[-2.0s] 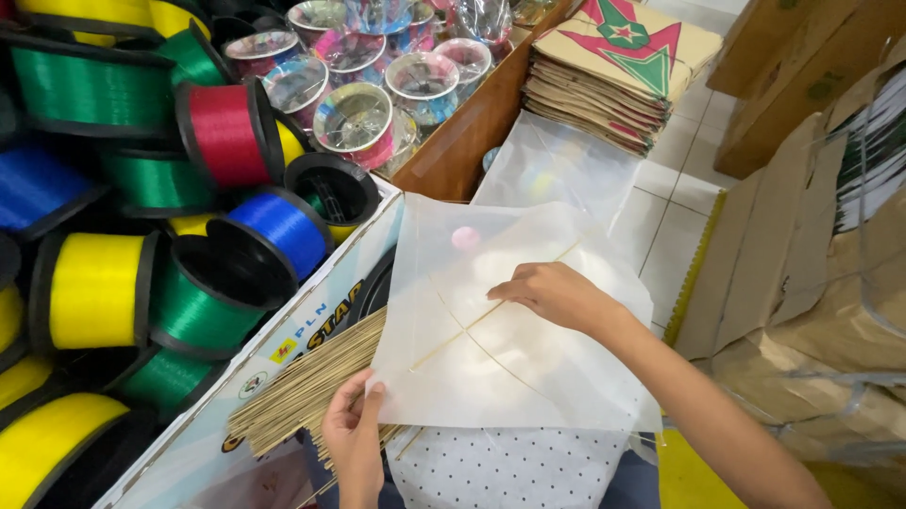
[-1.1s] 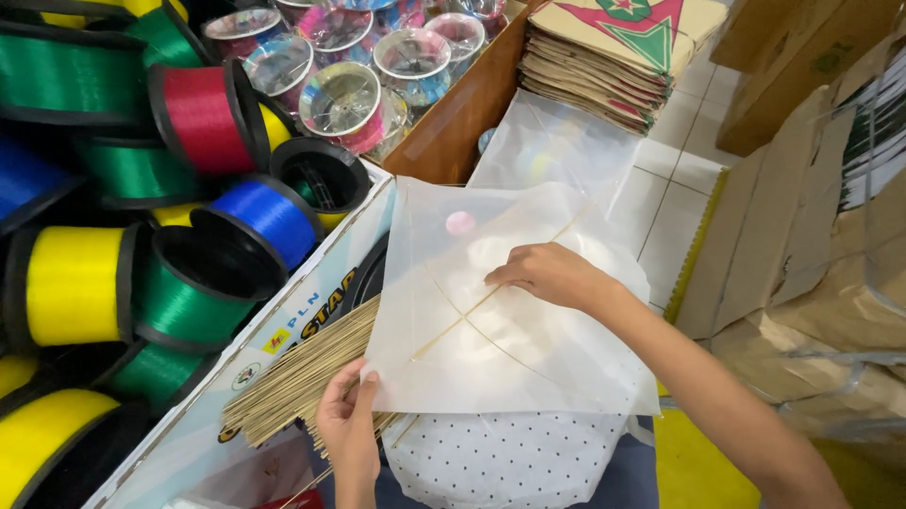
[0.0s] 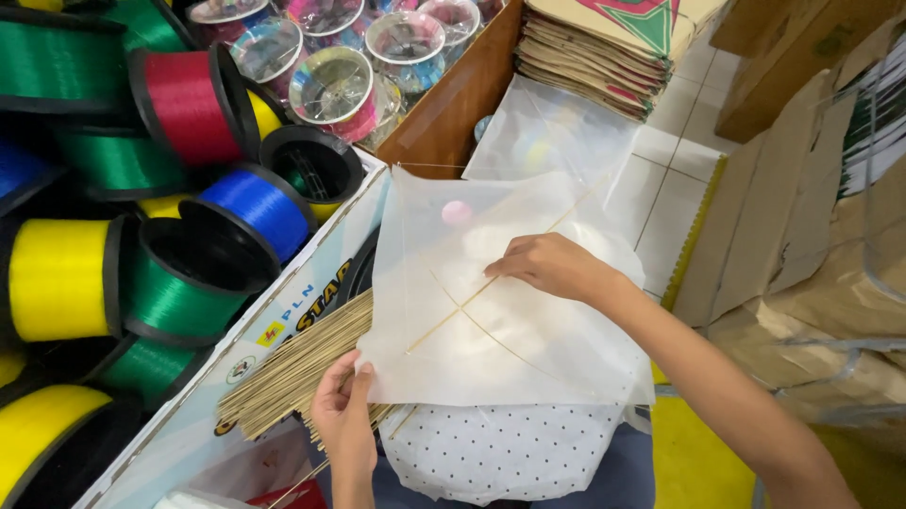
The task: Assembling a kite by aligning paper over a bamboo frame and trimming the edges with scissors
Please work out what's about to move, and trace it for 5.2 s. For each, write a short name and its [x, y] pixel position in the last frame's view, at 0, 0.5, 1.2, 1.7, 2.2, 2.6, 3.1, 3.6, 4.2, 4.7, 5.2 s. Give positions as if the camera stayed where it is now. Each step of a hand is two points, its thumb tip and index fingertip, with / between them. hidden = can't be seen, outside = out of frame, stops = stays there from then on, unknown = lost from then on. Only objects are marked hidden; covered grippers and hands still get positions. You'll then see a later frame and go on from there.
crossed bamboo kite frame: [483, 288] [492, 278] [513, 218] [490, 284] [486, 303] [486, 301] [485, 288] stops
right hand: [509, 269]/[488, 276] [516, 265]/[495, 261] [535, 211]/[522, 199] [523, 257]/[496, 263] [529, 272]/[491, 285] [518, 278]/[494, 285] [516, 265]/[492, 274] [513, 273]/[491, 281] [506, 278]/[490, 283] [504, 279]/[488, 284] [496, 280]/[484, 281]

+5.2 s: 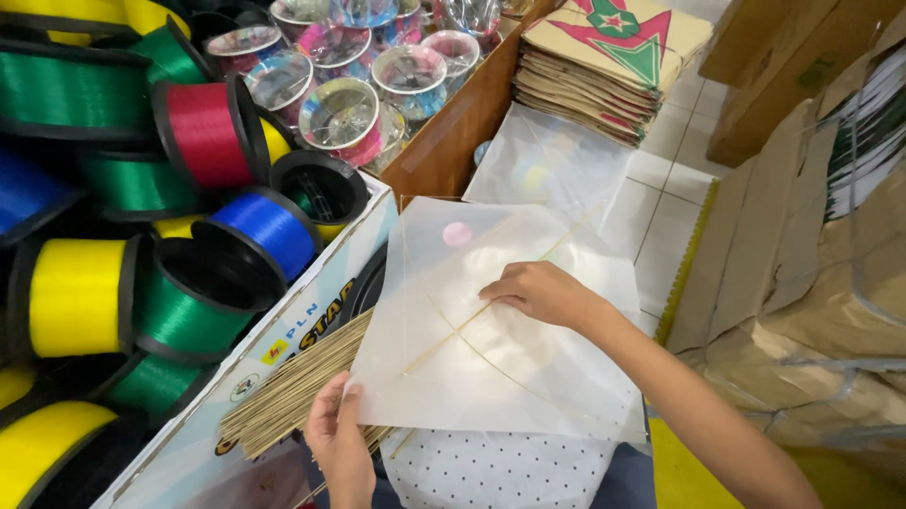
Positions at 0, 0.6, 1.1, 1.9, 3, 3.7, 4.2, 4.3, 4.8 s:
translucent white kite paper: [497, 321] [503, 322] [505, 322] [509, 322] [507, 326] [495, 368] [495, 365] stops
crossed bamboo kite frame: [481, 310] [482, 309] [483, 312] [493, 306] [494, 307] [485, 360] [493, 353] stops
left hand: [353, 385]/[350, 373] [361, 368]/[355, 354] [460, 340]/[457, 318] [495, 335]/[491, 314] [472, 333]/[475, 317] [477, 383]/[474, 361] [500, 383]/[497, 358] [509, 366]/[507, 344] [547, 356]/[507, 301]
right hand: [495, 299]/[483, 300] [498, 299]/[481, 302] [508, 307]/[482, 300] [529, 297]/[497, 280] [522, 285]/[499, 277] [507, 324]/[488, 322] [546, 232]/[545, 207] [562, 204]/[562, 183] [532, 208]/[539, 196]

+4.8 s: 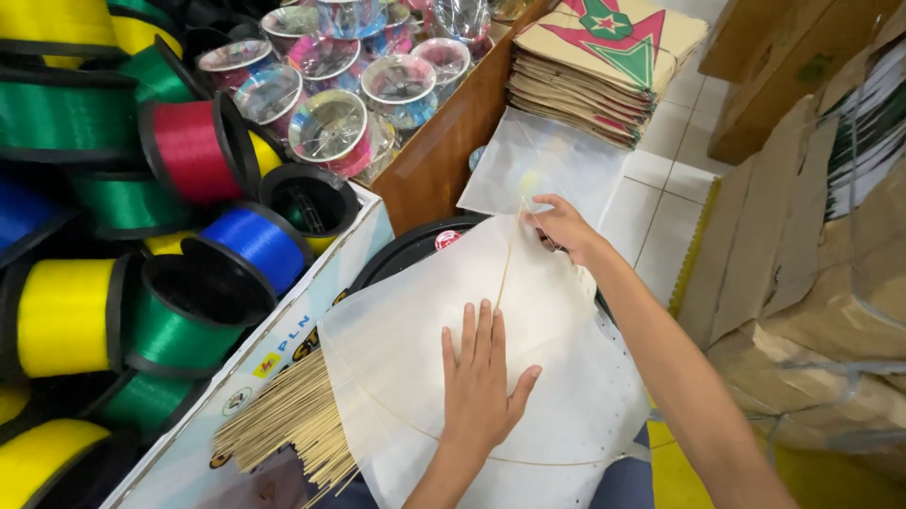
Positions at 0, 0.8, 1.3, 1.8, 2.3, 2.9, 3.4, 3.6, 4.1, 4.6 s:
translucent white kite paper: [488, 369] [488, 355] [486, 353] [485, 346] [485, 356] [475, 348] [480, 337] [488, 338] [481, 338] [481, 342]
crossed bamboo kite frame: [488, 361] [491, 348] [483, 349] [484, 343] [482, 339] [470, 329] [480, 331] [498, 334] [481, 337] [481, 340]
left hand: [538, 365]/[497, 310] [561, 342]/[514, 286] [500, 203]/[492, 182] [502, 187]/[510, 170] [503, 166]/[513, 146] [498, 146]/[505, 121] [496, 178]/[495, 154] [491, 182]/[491, 158] [488, 190]/[477, 161] [486, 196]/[473, 167]
right hand: [523, 215]/[531, 202] [516, 200]/[515, 183] [509, 204]/[510, 180] [495, 211]/[493, 184] [485, 217]/[484, 189] [484, 209]/[484, 182] [488, 188]/[488, 165] [492, 183]/[493, 159] stops

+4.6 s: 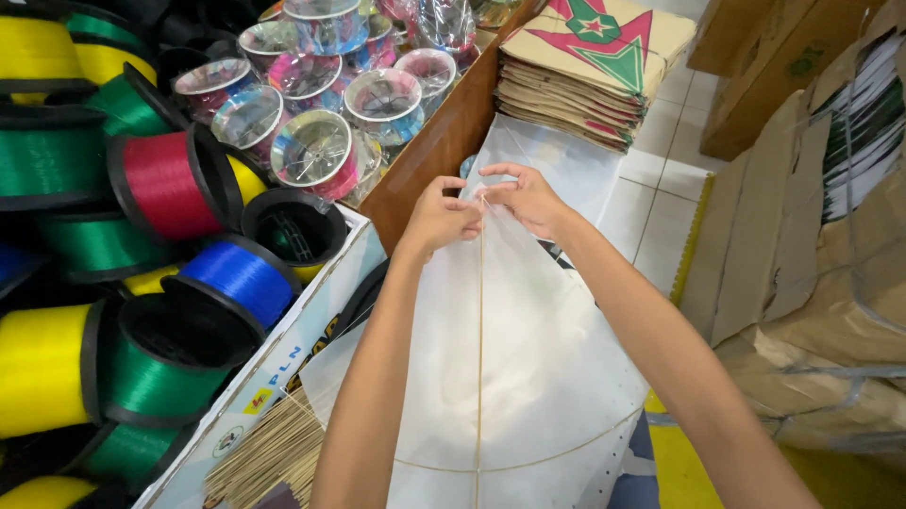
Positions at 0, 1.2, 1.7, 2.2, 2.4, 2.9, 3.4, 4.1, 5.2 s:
left hand: [479, 216]/[465, 186] [480, 220]/[461, 187] [478, 217]/[458, 184] [482, 214]/[459, 184] [483, 216]/[461, 189] [474, 201]/[469, 191] [451, 215]/[458, 197] [459, 194]/[458, 194] [466, 199]/[456, 179]

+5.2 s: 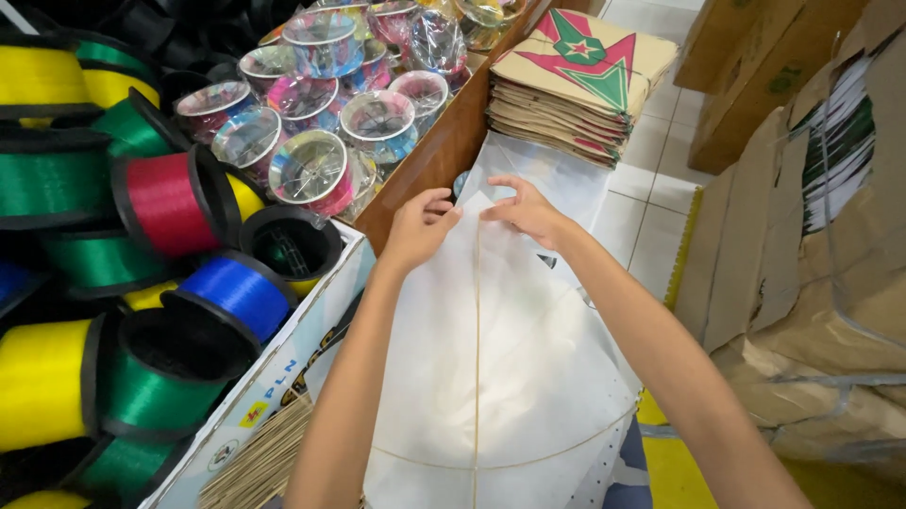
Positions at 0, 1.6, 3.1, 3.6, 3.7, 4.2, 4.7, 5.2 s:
translucent white kite paper: [477, 362] [490, 313] [596, 290] [491, 371] [490, 382] [497, 401] [498, 411] [496, 371]
crossed bamboo kite frame: [477, 363] [494, 316] hidden [506, 375] [505, 381] [520, 400] [522, 403] [508, 372]
left hand: [459, 213]/[448, 194] [406, 209]/[408, 232] [318, 393]/[352, 356] [359, 462]/[386, 440] [361, 472]/[390, 449] [357, 502]/[362, 456] [348, 425]/[323, 400] [359, 376]/[338, 360]
right hand: [485, 218]/[492, 183] [498, 133]/[497, 96] outside outside outside outside [588, 366]/[595, 331] [616, 276]/[645, 236]

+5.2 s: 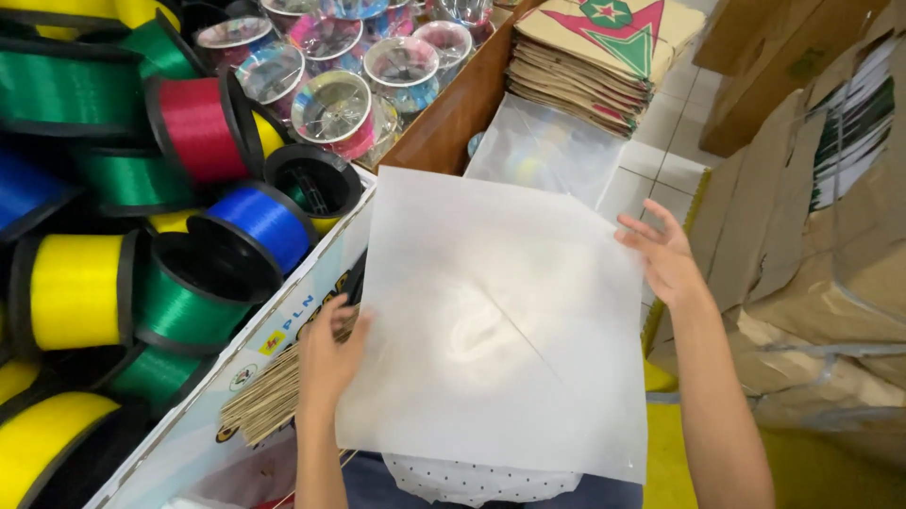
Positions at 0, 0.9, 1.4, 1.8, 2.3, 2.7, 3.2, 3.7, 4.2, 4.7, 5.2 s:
translucent white kite paper: [498, 320] [502, 335] [502, 335] [498, 338] [497, 331] [502, 327] [507, 330] [505, 330] [498, 323] [496, 333] [495, 335]
left hand: [369, 314]/[348, 299] [403, 273]/[391, 265] [401, 237]/[390, 236] [397, 234]/[387, 229] [417, 218]/[404, 214] [422, 212]/[412, 208] [432, 205]/[421, 204] [431, 206]/[422, 206] [430, 210]/[401, 176] [521, 355]/[505, 307] [510, 359]/[503, 320]
right hand: [619, 239]/[651, 203] [603, 211]/[617, 200] [598, 221]/[609, 193] [597, 225]/[600, 194] [598, 228]/[597, 202] [615, 235]/[612, 209] [626, 238]/[621, 218] [625, 241]/[623, 224] [631, 237]/[631, 214] [532, 361]/[532, 322] [518, 367]/[516, 322]

